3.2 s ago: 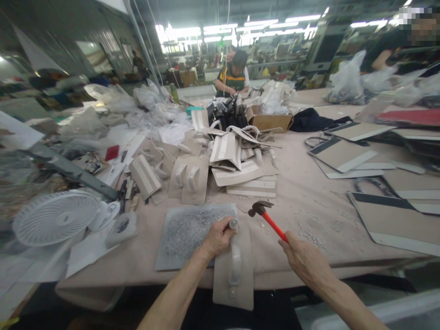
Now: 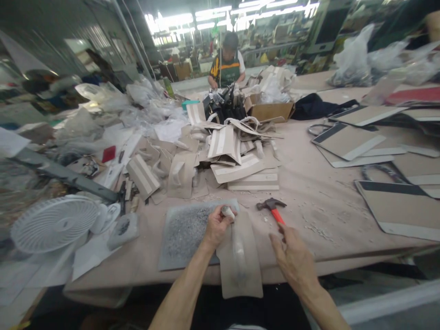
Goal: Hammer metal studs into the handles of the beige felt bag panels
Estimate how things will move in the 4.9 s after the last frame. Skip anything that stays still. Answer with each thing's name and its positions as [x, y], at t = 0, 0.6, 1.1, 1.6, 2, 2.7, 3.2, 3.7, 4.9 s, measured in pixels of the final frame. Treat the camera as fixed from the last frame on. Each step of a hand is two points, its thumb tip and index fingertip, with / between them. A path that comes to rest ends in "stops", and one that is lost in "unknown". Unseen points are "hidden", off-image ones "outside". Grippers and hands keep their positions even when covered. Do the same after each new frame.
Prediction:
claw hammer with red and black handle: [279, 220] [281, 232] [276, 193] [267, 222] [282, 234] [282, 234] [277, 228] [276, 237] [274, 224]
metal stud punch: [228, 213] [232, 216] [234, 217] [234, 219] [231, 215] [228, 212] [228, 214] [230, 217] [233, 220]
left hand: [235, 217]/[231, 210] [236, 221]/[238, 217] [236, 223]/[239, 220] [236, 224]/[240, 219] [238, 221]/[236, 214] [235, 217]/[231, 210] [234, 218]/[231, 212] [234, 221]/[235, 216] [236, 226]/[239, 221]
right hand: [272, 235]/[275, 226] [276, 234]/[280, 240] [284, 221]/[290, 229] [276, 237]/[280, 243] [247, 260]/[235, 251] [234, 252]/[239, 235] [277, 235]/[281, 233] [270, 233]/[273, 241] [281, 235]/[282, 236]

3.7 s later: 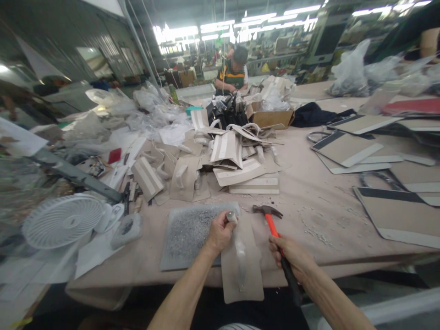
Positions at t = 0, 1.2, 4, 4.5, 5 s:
claw hammer with red and black handle: [276, 238] [274, 226] [248, 207] [248, 207] hidden
metal stud punch: [232, 218] [234, 221] [205, 215] [207, 215] [201, 214]
beige felt panel with handle: [227, 148] [227, 148] [227, 148] [223, 146] [242, 241]
left hand: [236, 223]/[236, 218] [237, 227]/[240, 222] [199, 219]/[205, 213] [199, 218]/[206, 212] [197, 218]/[202, 213]
right hand: [270, 235]/[273, 242] [281, 237]/[282, 238] [233, 173]/[233, 175] [222, 139]/[225, 141] [247, 210]/[243, 210]

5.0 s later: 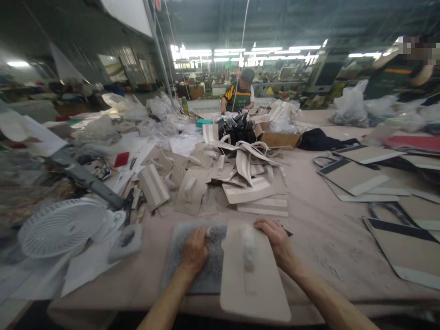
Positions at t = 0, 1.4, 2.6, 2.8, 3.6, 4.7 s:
claw hammer with red and black handle: hidden [289, 255] [330, 210] [271, 250] [301, 265] [292, 256]
metal stud punch: [208, 233] [238, 232] [243, 236] [242, 241] [236, 227] [243, 241]
beige felt panel with handle: [251, 269] [248, 284] [248, 284] [248, 284] [246, 285] [254, 297]
left hand: [203, 236]/[208, 232] [244, 236]/[243, 232] [245, 243]/[248, 238] [244, 244]/[248, 239] [243, 231]/[238, 227] [248, 248]/[246, 242]
right hand: [259, 234]/[254, 234] [293, 266]/[293, 266] [320, 233]/[320, 243] [286, 258]/[288, 267] [244, 286]/[238, 281] [294, 267]/[300, 266]

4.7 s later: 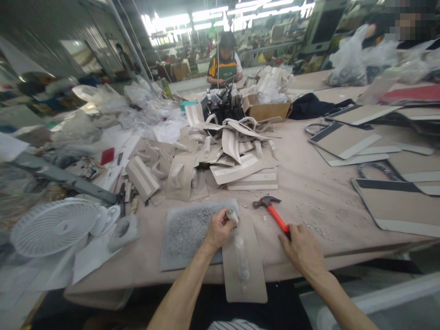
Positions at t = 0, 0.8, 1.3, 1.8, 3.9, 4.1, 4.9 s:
claw hammer with red and black handle: [280, 223] [267, 221] [260, 232] [273, 219] [262, 210] stops
metal stud punch: [232, 215] [236, 220] [236, 223] [236, 221] hidden [157, 290] [228, 217]
beige felt panel with handle: [236, 171] [236, 171] [236, 171] [236, 171] [236, 172] [233, 195] [240, 252]
beige felt panel with handle: [254, 182] [254, 182] [254, 182] [254, 182] [254, 182] [263, 182] [278, 193]
left hand: [237, 221]/[235, 216] [237, 226]/[239, 224] stops
right hand: [283, 232]/[288, 230] [277, 236]/[280, 243] [278, 244]/[281, 252] [271, 235]/[265, 221] [244, 163]/[243, 164] [246, 202]/[242, 199] [268, 229]/[259, 215]

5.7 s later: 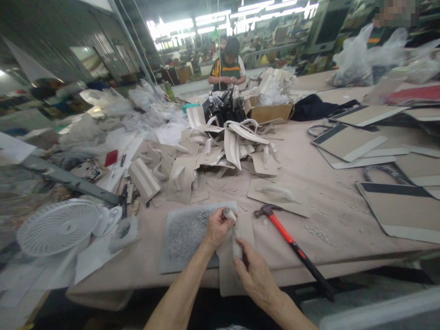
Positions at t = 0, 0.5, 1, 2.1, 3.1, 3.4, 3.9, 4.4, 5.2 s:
claw hammer with red and black handle: [286, 236] [279, 227] [287, 237] [282, 231] [273, 226] [271, 224] [286, 240] [286, 240] [281, 232]
metal stud punch: [229, 215] [228, 213] [226, 212] [230, 215] [235, 218] [235, 217] [232, 217] [215, 206] [219, 218]
beige felt panel with handle: [236, 254] [239, 257] [239, 259] [239, 259] [239, 259] [239, 259] [236, 255] [233, 254] [229, 265]
left hand: [236, 219]/[232, 213] [235, 215]/[231, 211] [232, 214]/[228, 211] [235, 220]/[233, 214] [235, 224]/[239, 219] [235, 224]/[239, 220] [237, 222]/[236, 215] [222, 208]/[218, 202] [225, 223]/[224, 218]
right hand: [237, 259]/[234, 241] [270, 235]/[268, 230] [238, 223]/[235, 229] [291, 242]/[292, 244] unknown

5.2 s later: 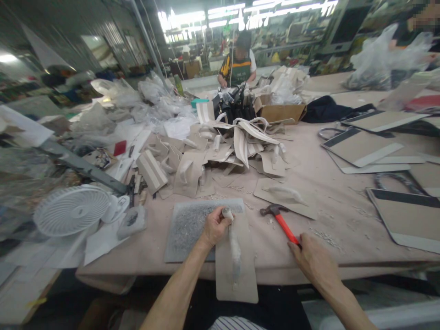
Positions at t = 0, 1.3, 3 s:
claw hammer with red and black handle: [288, 232] [263, 227] hidden
metal stud punch: [227, 214] [231, 219] [196, 216]
left hand: [233, 218]/[231, 213] [231, 224]/[236, 218] [202, 224]/[198, 212]
right hand: [293, 240]/[298, 244] [272, 241]/[275, 246] [173, 246]/[173, 234]

